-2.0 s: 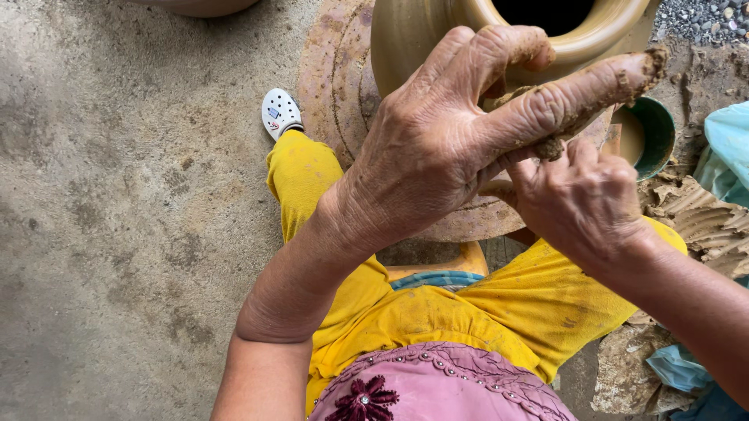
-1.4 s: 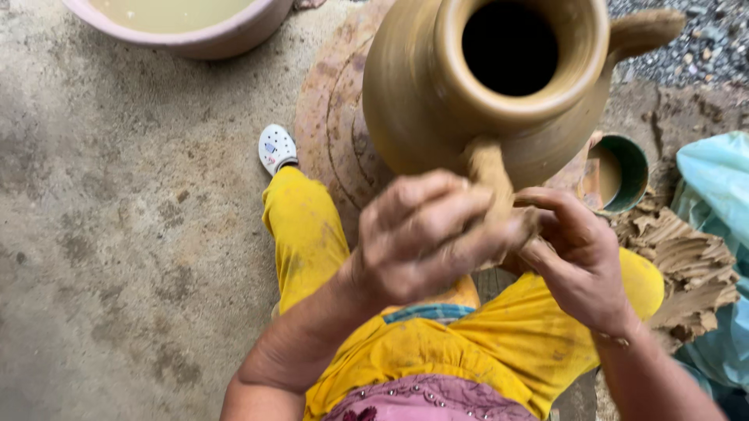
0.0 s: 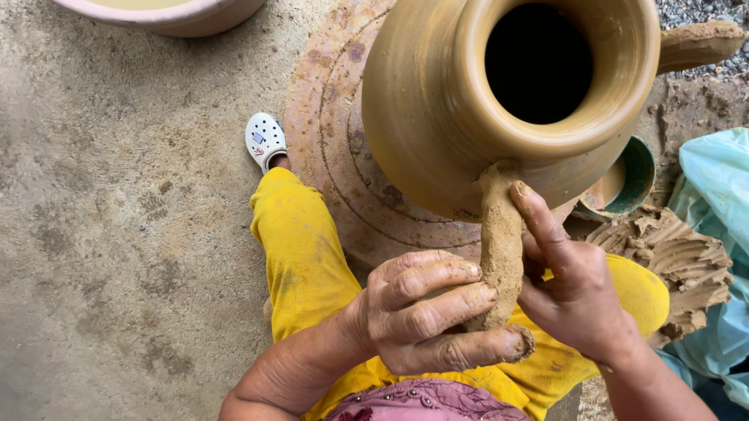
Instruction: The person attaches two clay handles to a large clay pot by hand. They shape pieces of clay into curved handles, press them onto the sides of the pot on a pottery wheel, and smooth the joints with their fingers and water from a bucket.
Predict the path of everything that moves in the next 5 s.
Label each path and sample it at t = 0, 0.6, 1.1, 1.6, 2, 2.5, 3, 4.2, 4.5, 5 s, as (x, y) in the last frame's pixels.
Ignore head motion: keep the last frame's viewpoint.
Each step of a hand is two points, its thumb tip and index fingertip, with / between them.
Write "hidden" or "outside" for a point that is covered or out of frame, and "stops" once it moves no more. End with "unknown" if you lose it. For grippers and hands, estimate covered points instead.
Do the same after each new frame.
clay coil handle: (501, 248) (503, 255) (524, 258) (518, 257) (523, 256) (503, 245) (502, 237) (555, 232) (541, 230) (523, 238)
left hand: (488, 325)/(520, 340) (514, 383)/(530, 336) (419, 271)/(480, 191) (442, 248)/(481, 165) (471, 282)/(480, 184) (487, 276)/(501, 260) (491, 279)/(492, 243) (464, 232)/(481, 165) (464, 222)/(472, 146) (473, 236)/(450, 172)
right hand: (518, 268)/(529, 188) (484, 311)/(528, 280) (493, 304)/(544, 289) (489, 310)/(537, 285) (495, 307)/(546, 279) (547, 228)/(556, 180) (532, 226)/(526, 156) (559, 265)/(621, 257) (541, 266)/(600, 251) (517, 268)/(579, 248)

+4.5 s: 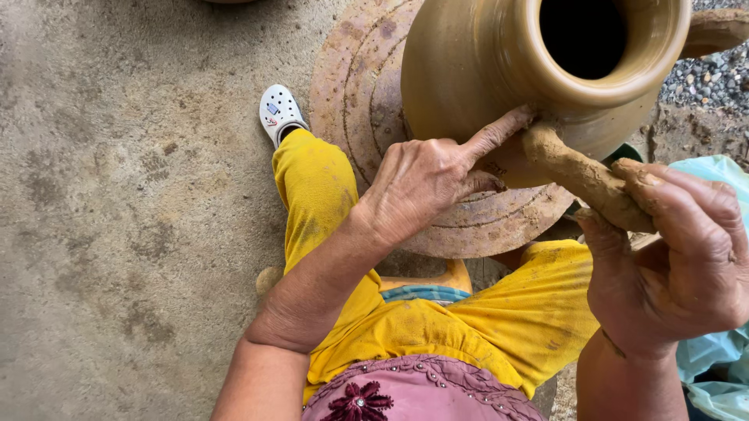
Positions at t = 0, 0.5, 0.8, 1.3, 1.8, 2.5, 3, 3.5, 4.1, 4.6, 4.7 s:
clay coil handle: (585, 177) (579, 176) (591, 188) (590, 201) (620, 216) (644, 228) (615, 178) (625, 160) (628, 149) (617, 145) (616, 146)
large clay pot: (536, 77) (536, 77) (536, 77) (520, 87) (514, 78) (553, 84) (553, 84) (517, 110) (508, 100) (507, 90) (507, 90)
round pottery wheel: (452, 140) (452, 140) (452, 140) (458, 144) (461, 138) (522, 156) (522, 156) (459, 147) (441, 144) stops
left hand: (499, 187)/(523, 107) (506, 202)/(497, 132) (543, 162)/(547, 115) (424, 271)/(454, 241) (447, 259)/(450, 240) (616, 149)/(718, 174) (627, 162)/outside (456, 274)/(469, 242) (363, 144)/(340, 119) (366, 150)/(340, 126) (367, 151)/(339, 126)
right hand: (582, 211)/(639, 190) (563, 206)/(626, 180) (562, 210)/(628, 187) (553, 226)/(601, 221) (572, 268)/(644, 259) (626, 258)/(654, 246) (555, 197)/(596, 182) (563, 185)/(609, 186) (557, 180)/(606, 172) (568, 173)/(609, 152) (567, 173)/(605, 154)

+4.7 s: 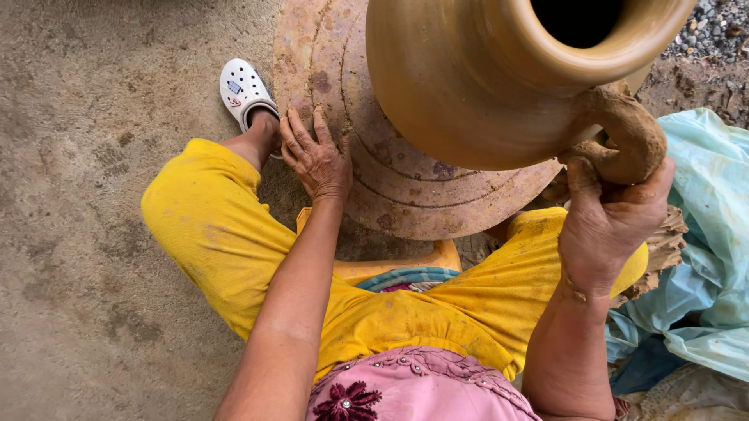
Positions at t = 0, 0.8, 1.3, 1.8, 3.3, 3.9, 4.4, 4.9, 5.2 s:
clay coil handle: (632, 131) (643, 149) (643, 149) (643, 149) (661, 149) (691, 94) (694, 79) (690, 78) (696, 91)
round pottery wheel: (424, 123) (419, 119) (433, 123) (470, 109) (399, 120) (416, 119) stops
left hand: (347, 134)/(314, 109) (344, 133)/(313, 107) (346, 134)/(321, 102) (296, 99)/(244, 84) (285, 124)/(230, 108) (311, 145)/(259, 144) (305, 139)/(253, 140) (305, 142)/(255, 143) (307, 140)/(258, 137)
right hand: (571, 158)/(615, 137) (540, 200)/(585, 172) (534, 205)/(558, 186) (579, 223)/(594, 207) (567, 186)/(659, 144) (611, 126)/(658, 114) (580, 152)/(630, 129) (583, 160)/(641, 133) (569, 172)/(625, 139)

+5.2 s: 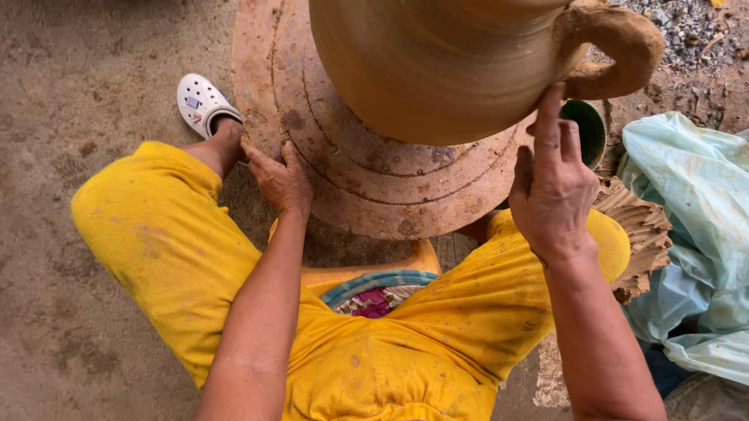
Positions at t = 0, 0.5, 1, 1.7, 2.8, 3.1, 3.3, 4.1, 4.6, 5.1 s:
clay coil handle: (628, 44) (631, 51) (639, 61) (622, 59) (533, 98) (565, 111) (538, 93) (487, 101) (472, 97) (465, 103)
round pottery wheel: (394, 120) (395, 122) (396, 126) (379, 125) (464, 126) stops
left hand: (286, 140)/(238, 140) (286, 137)/(237, 138) (290, 136)/(238, 136) (284, 139)/(234, 139) (422, 103)/(421, 49) (582, 153)/(622, 123) (549, 146)/(581, 127) (494, 158)/(530, 144) (498, 162)/(536, 147) (407, 174)/(415, 130)
right hand: (531, 144)/(572, 95) (532, 139)/(593, 91) (527, 154)/(562, 97) (525, 119)/(576, 101) (480, 161)/(544, 123) (511, 182)/(548, 145) (496, 183)/(534, 149) (429, 185)/(500, 151) (472, 199)/(486, 126) (460, 183)/(509, 141)

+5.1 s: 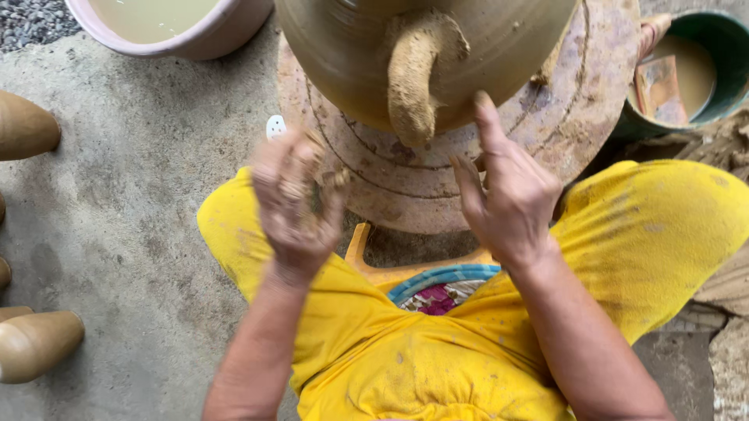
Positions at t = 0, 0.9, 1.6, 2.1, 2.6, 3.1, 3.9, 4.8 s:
clay coil handle: (412, 80) (427, 81) (468, 57) (519, 35) (538, 13) outside outside outside
large clay pot: (424, 56) (433, 61) (439, 52) (426, 51) (422, 49) (406, 35) (405, 20) (377, 19)
round pottery wheel: (456, 103) (453, 108) (452, 100) (439, 99) (431, 104) (426, 98) (428, 96) (419, 101)
left hand: (349, 172)/(310, 139) (433, 280)/(427, 223) (462, 264)/(462, 215) (469, 259)/(474, 213) (465, 261)/(472, 220) (462, 257)/(467, 215) (357, 133)/(323, 130) (365, 145)/(325, 140)
right hand: (445, 159)/(472, 100) (451, 158)/(445, 108) (457, 159)/(494, 92) (445, 130)/(516, 63) (482, 127)/(572, 62) (486, 85)/(572, 31) (528, 53)/(614, 0) (491, 68)/(571, 4)

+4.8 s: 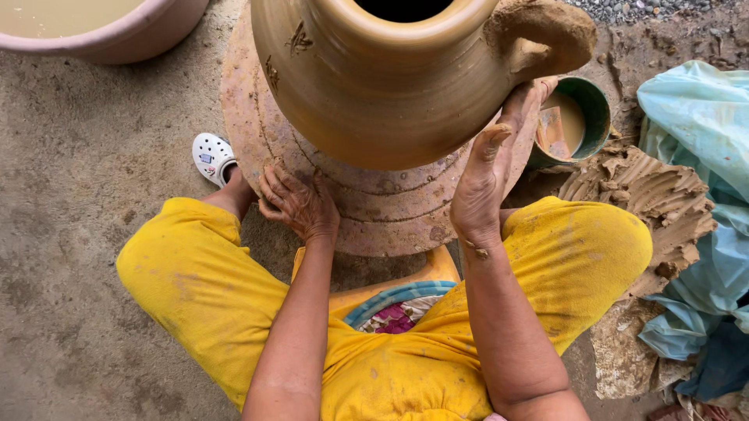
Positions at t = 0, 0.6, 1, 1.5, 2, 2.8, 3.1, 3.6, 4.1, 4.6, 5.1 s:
clay coil handle: (559, 33) (560, 37) (558, 41) (555, 40) (562, 38) (557, 37) (552, 36) (541, 42) (545, 30) (543, 31) (550, 33)
right hand: (502, 133)/(543, 88) (571, 104)/(593, 37) (547, 111)/(598, 62) (553, 141)/(586, 94) (519, 119)/(577, 87) (513, 143)/(511, 114) (480, 166)/(524, 71) (490, 165)/(529, 104) (536, 141)/(522, 78) (528, 126)/(531, 68) (548, 117)/(532, 70)

